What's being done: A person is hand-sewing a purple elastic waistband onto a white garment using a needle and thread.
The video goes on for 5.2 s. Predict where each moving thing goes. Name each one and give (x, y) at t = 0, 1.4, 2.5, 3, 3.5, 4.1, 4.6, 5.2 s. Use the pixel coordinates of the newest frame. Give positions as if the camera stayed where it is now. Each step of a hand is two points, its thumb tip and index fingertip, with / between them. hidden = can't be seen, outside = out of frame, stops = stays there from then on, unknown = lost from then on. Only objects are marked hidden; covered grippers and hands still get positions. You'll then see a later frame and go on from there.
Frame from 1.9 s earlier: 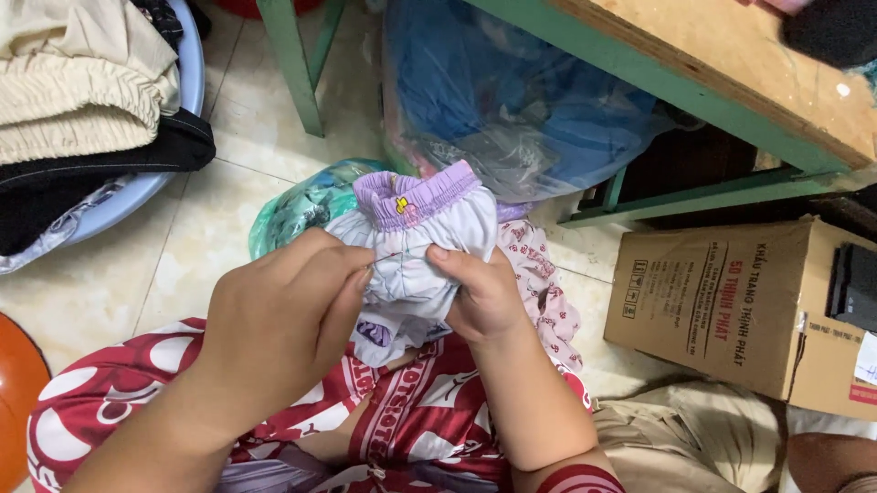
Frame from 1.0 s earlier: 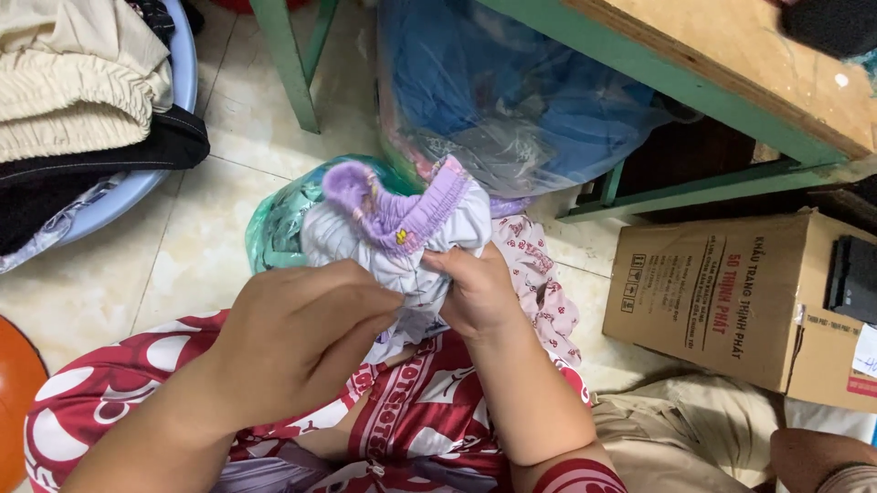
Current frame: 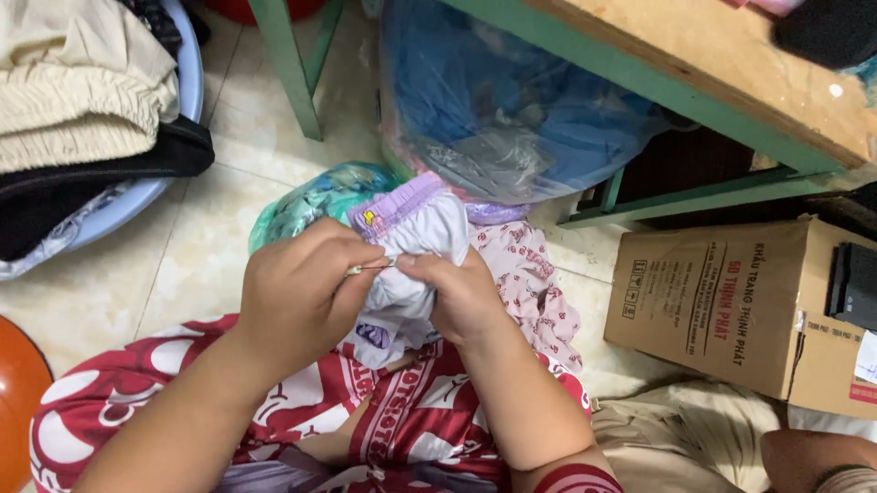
white-handled seam ripper: (364, 267) (314, 259) (369, 273) hidden hidden hidden hidden hidden
left hand: (375, 267)/(376, 253) (363, 259)/(367, 258) (360, 288)/(368, 269) (371, 279)/(381, 252) (381, 348)/(408, 327) (366, 281)/(384, 252) (373, 292)/(392, 269) (364, 279)/(383, 253)
right hand: (412, 266)/(405, 244) (402, 292)/(406, 231) (431, 270)/(433, 213) (432, 271)/(434, 220) (435, 255)/(429, 211) (434, 269)/(438, 218) (431, 271)/(435, 224) (427, 270)/(435, 216)

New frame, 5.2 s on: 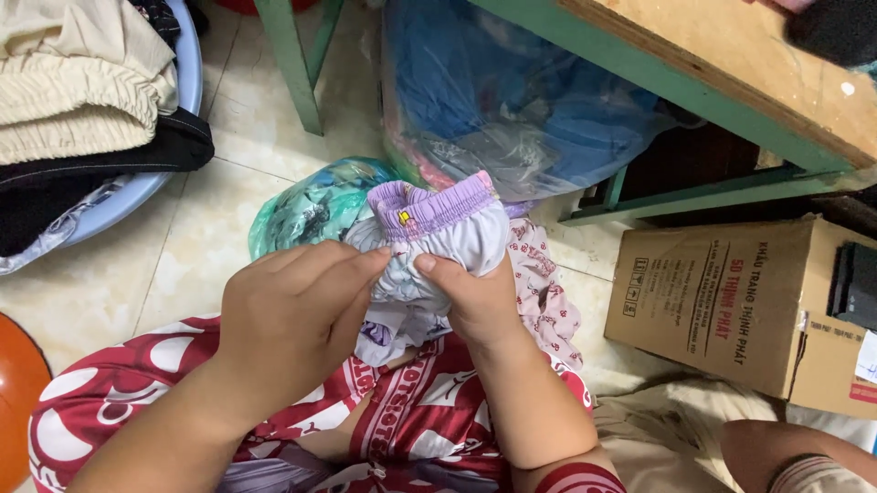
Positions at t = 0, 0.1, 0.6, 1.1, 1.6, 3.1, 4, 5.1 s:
white shorts with purple waistband: (428, 246) (427, 246) (419, 248) (449, 268) (446, 259) (435, 253) (431, 251) (425, 250)
white-handled seam ripper: hidden hidden hidden (395, 285) (380, 271) hidden hidden hidden
left hand: (365, 278)/(384, 252) (366, 279)/(383, 251) (378, 323)/(402, 299) (426, 271)/(419, 274) (419, 267)/(414, 271) (381, 288)/(411, 252) (386, 279)/(408, 251) (382, 304)/(407, 284)
right hand: (428, 267)/(436, 213) (428, 267)/(436, 213) (427, 268)/(434, 214) (436, 289)/(450, 232) (439, 274)/(449, 232) (454, 264)/(451, 218) (447, 264)/(447, 213) (443, 259)/(439, 220)

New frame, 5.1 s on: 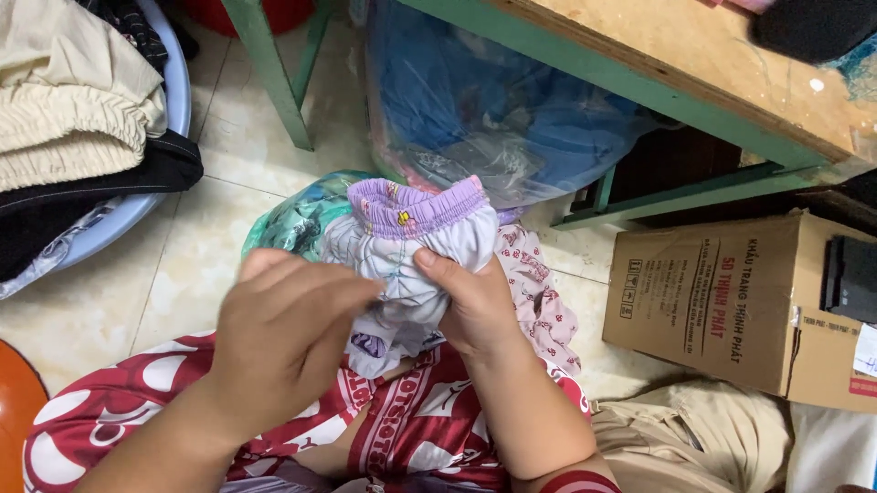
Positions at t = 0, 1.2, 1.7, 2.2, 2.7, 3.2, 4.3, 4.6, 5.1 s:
left hand: (355, 311)/(379, 289) (351, 286)/(369, 260) (366, 305)/(385, 285) (349, 285)/(369, 260) (351, 282)/(371, 259) (358, 298)/(376, 277) (368, 255)/(372, 267) (360, 273)/(343, 224) (357, 290)/(370, 253)
right hand: (424, 264)/(420, 224) (419, 270)/(423, 219) (420, 266)/(420, 225) (419, 268)/(421, 221) (420, 269)/(422, 225) (422, 267)/(425, 220) (392, 288)/(404, 227) (418, 266)/(413, 224) (421, 268)/(423, 217)

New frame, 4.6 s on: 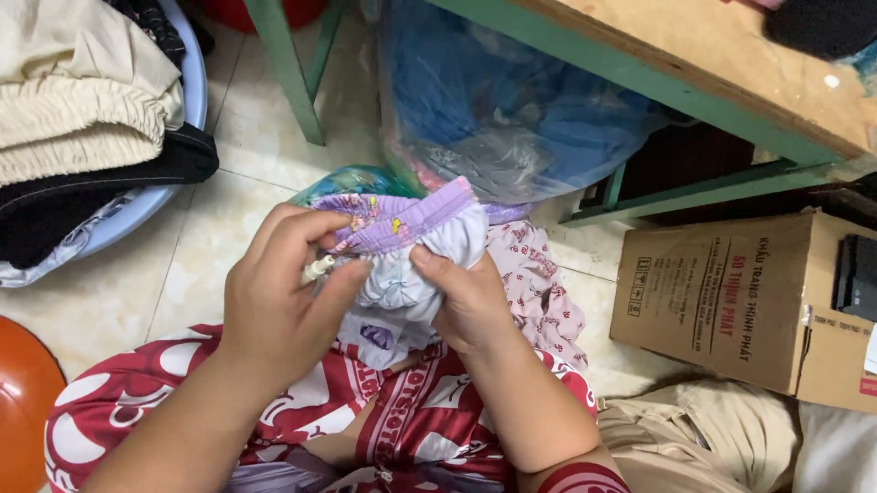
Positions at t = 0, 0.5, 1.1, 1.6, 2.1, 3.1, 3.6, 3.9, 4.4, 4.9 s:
white shorts with purple waistband: (403, 260) (413, 253) (407, 256) (405, 255) (408, 253) (408, 264) (412, 265) (411, 265) (419, 268) (419, 270)
white-handled seam ripper: (318, 268) hidden hidden hidden hidden (332, 256) (335, 244) (331, 253) (342, 291) hidden
left hand: (361, 267)/(345, 219) (358, 284)/(371, 248) (359, 275)/(367, 249) (360, 280)/(371, 255) (356, 285)/(372, 256) (374, 270)/(367, 219) (368, 251)/(365, 264) (373, 253)/(367, 273) (357, 300)/(353, 255) (353, 305)/(375, 271)
right hand: (419, 263)/(414, 221) (422, 264)/(424, 214) (418, 267)/(421, 219) (415, 267)/(417, 221) (419, 266)/(417, 218) (402, 284)/(402, 234) (393, 286)/(397, 241) (395, 290)/(405, 242) (422, 289)/(431, 231) (423, 287)/(438, 227)

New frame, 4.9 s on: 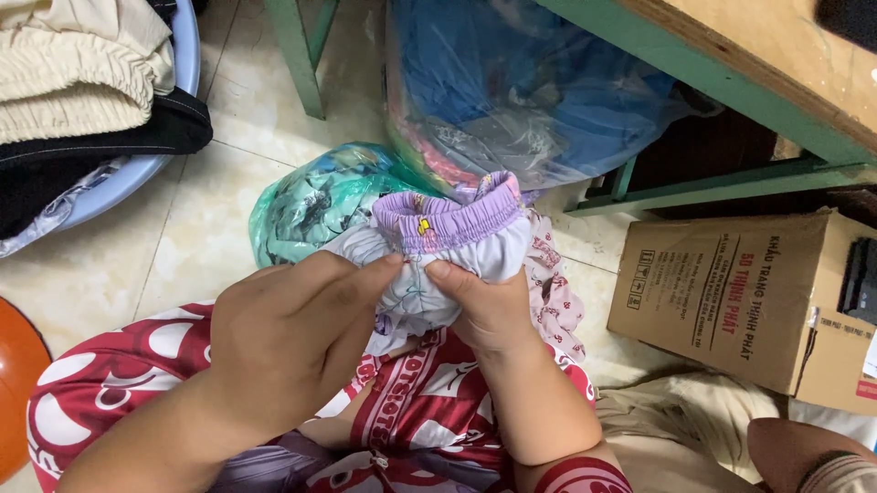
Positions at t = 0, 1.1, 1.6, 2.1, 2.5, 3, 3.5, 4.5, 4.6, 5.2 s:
white-handled seam ripper: hidden hidden hidden hidden hidden hidden hidden hidden (346, 250) (357, 235)
left hand: (368, 296)/(395, 260) (369, 294)/(404, 265) (365, 295)/(402, 268) (354, 299)/(393, 273) (353, 290)/(390, 267) (350, 296)/(397, 268) (351, 291)/(395, 265) (363, 270)/(385, 247) (383, 269)/(381, 213) (381, 251)/(385, 259)
right hand: (436, 275)/(453, 213) (437, 277)/(455, 210) (436, 278)/(448, 216) (434, 278)/(443, 216) (432, 277)/(443, 218) (433, 273)/(444, 215) (432, 274)/(439, 220) (436, 265)/(434, 210) (432, 270)/(427, 219) (415, 278)/(416, 231)

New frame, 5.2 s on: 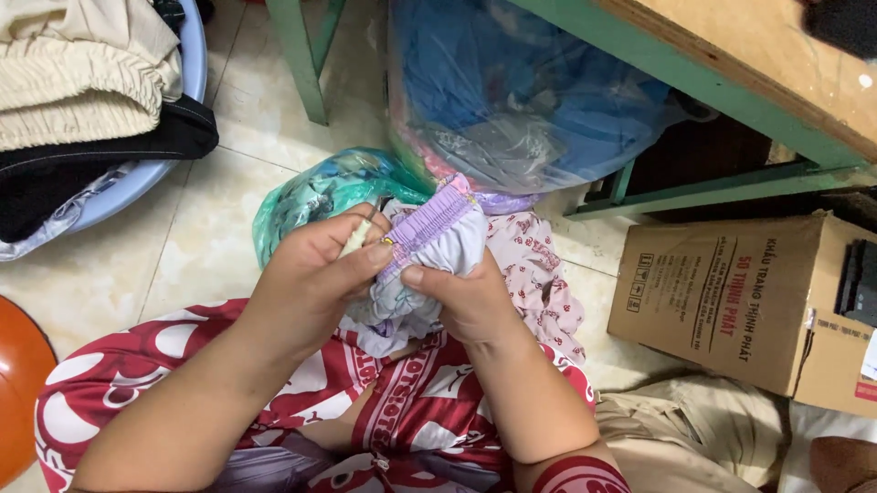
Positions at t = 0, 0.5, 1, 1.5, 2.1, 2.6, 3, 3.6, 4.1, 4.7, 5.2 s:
white shorts with purple waistband: (422, 255) (426, 258) (431, 260) (429, 257) (427, 255) (428, 255) (427, 252) (430, 254) (425, 252) (416, 249) (393, 302)
white-handled seam ripper: (358, 237) (344, 248) hidden hidden hidden hidden hidden hidden hidden (339, 245) (362, 262)
left hand: (381, 252)/(386, 260) (384, 249)/(381, 242) (368, 298)/(399, 268) (370, 291)/(403, 263) (367, 291)/(400, 263) (379, 288)/(405, 267) (373, 284)/(400, 259) (374, 285)/(404, 260) (368, 306)/(391, 295) (377, 259)/(377, 259) (394, 277)/(398, 254)
right hand: (415, 280)/(416, 234) (419, 280)/(419, 227) (431, 281)/(446, 217) (428, 279)/(443, 214) (429, 276)/(439, 219) (427, 278)/(436, 218) (433, 275)/(435, 214) (432, 273)/(440, 214) (435, 270)/(440, 212) (409, 268)/(410, 227) (397, 284)/(406, 280)

